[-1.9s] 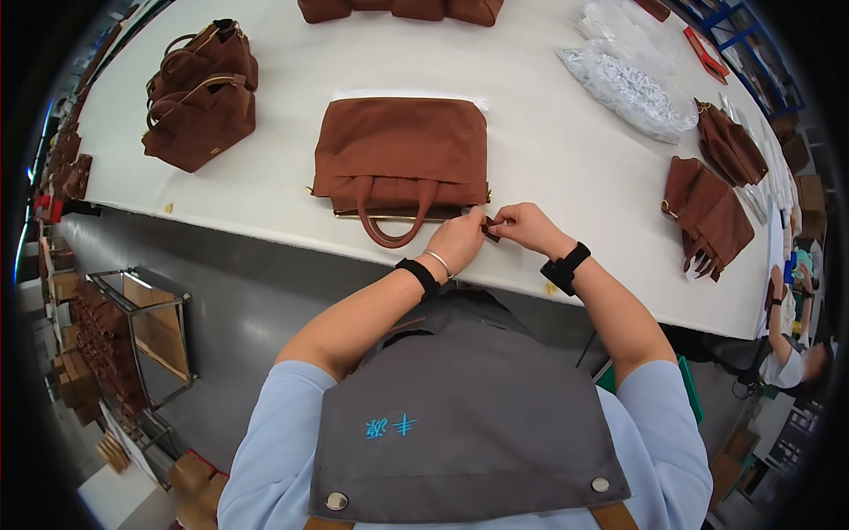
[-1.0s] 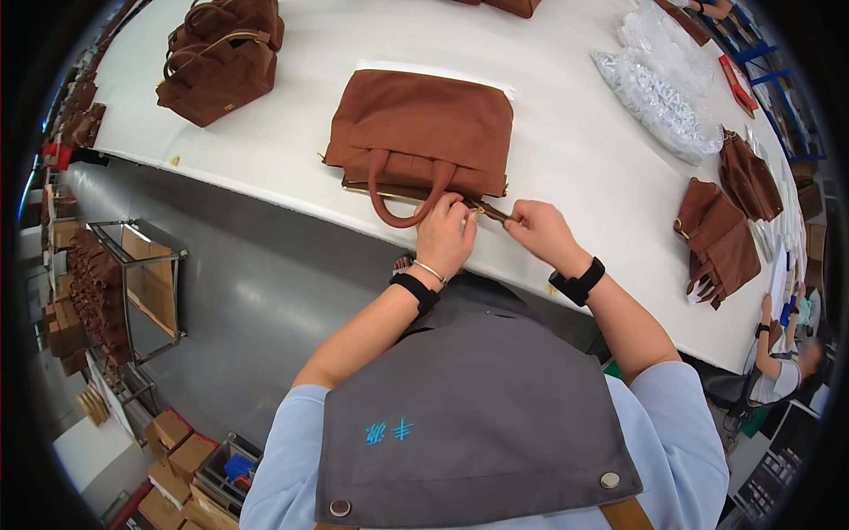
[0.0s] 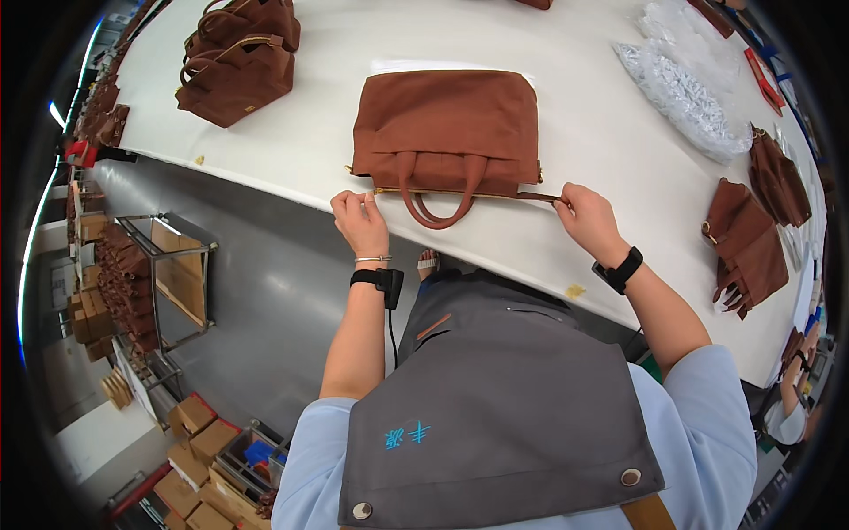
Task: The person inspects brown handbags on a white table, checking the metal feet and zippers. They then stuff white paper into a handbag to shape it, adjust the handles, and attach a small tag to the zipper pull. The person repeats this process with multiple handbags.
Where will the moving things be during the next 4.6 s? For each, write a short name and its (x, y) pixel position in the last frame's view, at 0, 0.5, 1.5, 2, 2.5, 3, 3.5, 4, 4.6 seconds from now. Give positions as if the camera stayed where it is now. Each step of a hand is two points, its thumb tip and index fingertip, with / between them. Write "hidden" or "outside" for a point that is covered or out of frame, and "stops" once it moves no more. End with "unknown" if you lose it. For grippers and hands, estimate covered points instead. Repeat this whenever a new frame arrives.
brown handbag with gold zipper: (446, 132) (451, 134) (451, 118) (458, 113) stops
left hand: (369, 194)/(366, 200) (388, 189)/(386, 182) (389, 175)/(381, 163) (392, 154)/(382, 153) (390, 159)/(378, 145) (390, 149)/(400, 147) (389, 163)/(385, 170) (396, 165)/(386, 172) (400, 164)/(387, 172)
right hand: (560, 204)/(568, 207) (526, 201)/(523, 196) (527, 172)/(515, 161) (506, 199)/(505, 182) (475, 189)/(474, 167) (489, 222)/(484, 213) (392, 201)/(390, 199) (396, 195)/(397, 190) (402, 179)/(405, 188)

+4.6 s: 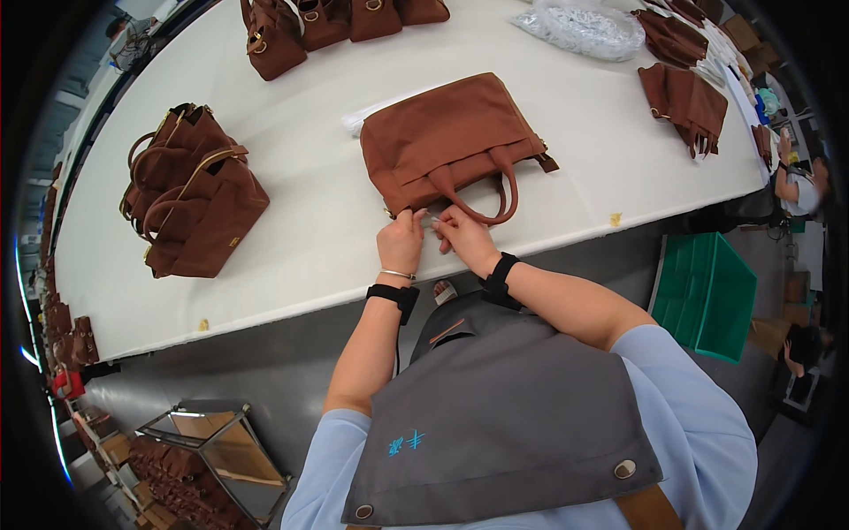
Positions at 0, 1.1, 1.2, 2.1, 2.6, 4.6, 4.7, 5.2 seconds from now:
right hand: (434, 223)/(440, 229) (434, 215)/(438, 218) (434, 214)/(435, 216) (426, 221)/(428, 223) (422, 220)/(429, 223) (433, 221)/(434, 222) (432, 221)/(434, 220) (427, 217)/(429, 213)

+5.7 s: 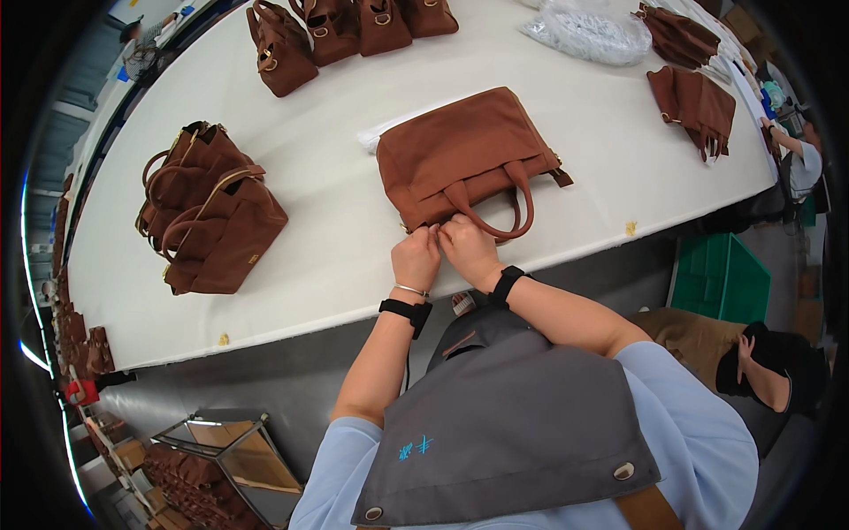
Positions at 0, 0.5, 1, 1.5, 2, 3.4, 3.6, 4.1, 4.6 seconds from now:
left hand: (435, 227)/(430, 241) (433, 226)/(429, 239) (434, 226)/(429, 238) (431, 225)/(427, 236) (427, 225)/(424, 237) (426, 230)/(423, 242) (426, 235)/(422, 244) (426, 210)/(432, 177) (450, 234)/(460, 195)
right hand: (441, 233)/(446, 236) (440, 234)/(446, 234) (441, 229)/(448, 232) (442, 230)/(448, 228) (438, 230)/(442, 228) (440, 232)/(441, 229) (454, 244)/(448, 222) (494, 229)/(499, 195) (526, 216)/(516, 194)

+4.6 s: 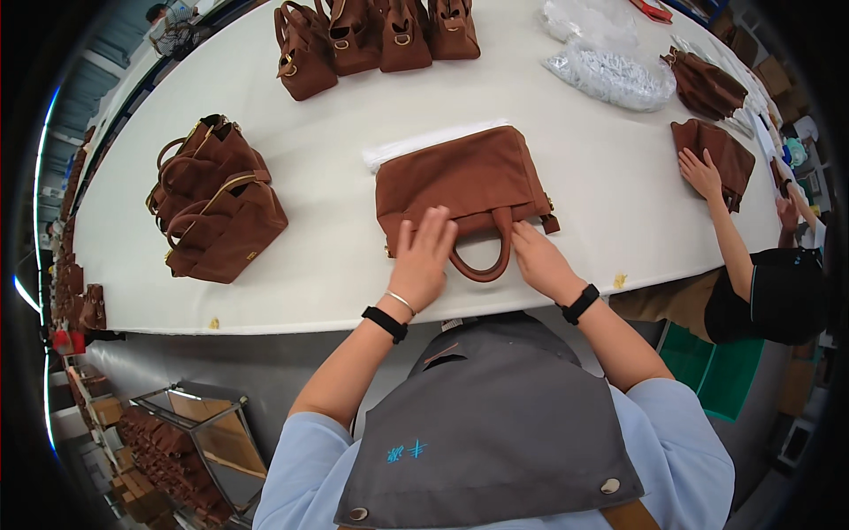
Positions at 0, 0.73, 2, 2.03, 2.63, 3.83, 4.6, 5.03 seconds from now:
brown handbag with gold zipper: (459, 185) (461, 187) (465, 183) (465, 183) (465, 183) (465, 183) (463, 184) (474, 173)
small white paper piece: hidden hidden hidden hidden hidden (622, 120) (584, 191) (537, 250)
left hand: (436, 263)/(451, 227) (482, 281)/(487, 264) (471, 294)/(486, 274) (471, 294)/(486, 273) (470, 293)/(485, 276) (479, 280)/(483, 264) (473, 275)/(473, 267) (483, 260)/(482, 249)
right hand: (514, 256)/(507, 232) (583, 149)/(580, 144) (608, 33)/(609, 33) (606, 38)/(610, 38) (619, 13)/(621, 13) (604, 117)/(615, 126) (586, 196)/(587, 198) (538, 248)/(534, 244)

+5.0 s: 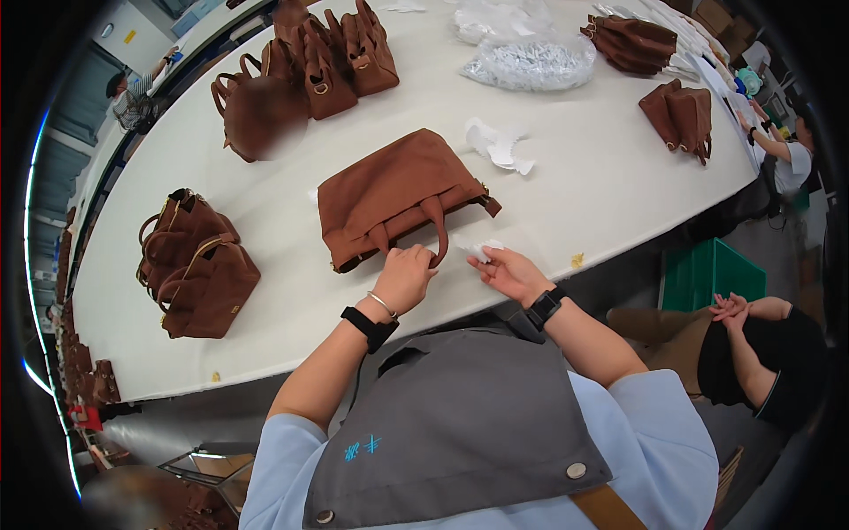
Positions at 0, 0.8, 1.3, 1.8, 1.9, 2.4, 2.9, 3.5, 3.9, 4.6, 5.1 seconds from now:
brown handbag with gold zipper: (399, 196) (396, 195) (394, 211) (390, 212) (389, 211) (395, 208) (395, 207) (396, 206) (396, 206) (402, 204) (409, 213)
small white paper piece: (484, 252) (433, 242) (445, 271) (432, 275) (429, 275) (431, 274) (431, 274) (436, 273) (436, 276) (434, 273) (439, 283)
left hand: (432, 273)/(428, 263) (446, 268)/(441, 257) (455, 281)/(449, 272) (436, 276)/(441, 265) (431, 276)/(434, 270) (429, 269)/(426, 268) (432, 276)/(432, 268) (433, 270)/(431, 271) (435, 271)/(433, 271) (359, 226)/(355, 217) (344, 215)/(334, 201)
right hand: (484, 250)/(481, 247) (448, 262)/(441, 247) (468, 276)/(460, 268) (452, 269)/(447, 267) (446, 266)/(448, 269) (444, 269)/(451, 274) (445, 265)/(448, 274) (449, 263)/(451, 275) (449, 274)/(454, 282) (438, 253)/(457, 247) (445, 260)/(452, 260)

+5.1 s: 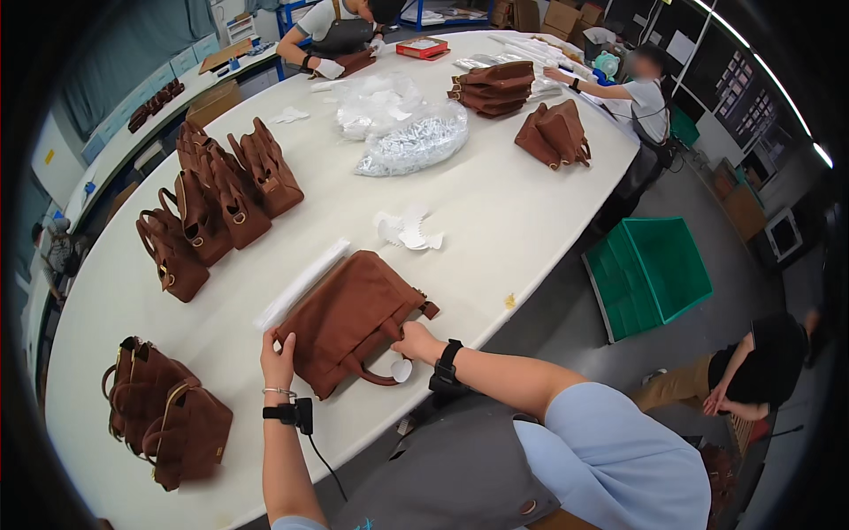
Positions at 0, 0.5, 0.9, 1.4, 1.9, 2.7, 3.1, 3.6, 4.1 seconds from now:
brown handbag with gold zipper: (350, 318) (460, 268) (538, 176) (525, 181) stops
brown handbag with gold zipper: (190, 435) (190, 435) (190, 435) (190, 435) (190, 435) (240, 403) (354, 369) (363, 386) (374, 386)
small white paper piece: (401, 370) (519, 323) (571, 242) (568, 223) (562, 224) (546, 225) (546, 225) hidden hidden
left hand: (292, 336)/(278, 326) (430, 317)/(401, 284) (515, 213)/(476, 185) (492, 217)/(480, 207) (230, 369)/(209, 366) (193, 405)/(183, 401) (400, 426)/(398, 408) (372, 467)/(369, 463) (361, 469)/(356, 455)
right hand: (395, 349)/(402, 346) (516, 300)/(512, 294) (568, 229)/(564, 226) (562, 212)/(559, 214) (568, 218)/(568, 210) (454, 300)/(448, 290) (434, 325)/(426, 309) (455, 368)/(447, 355) (457, 361)/(454, 344)

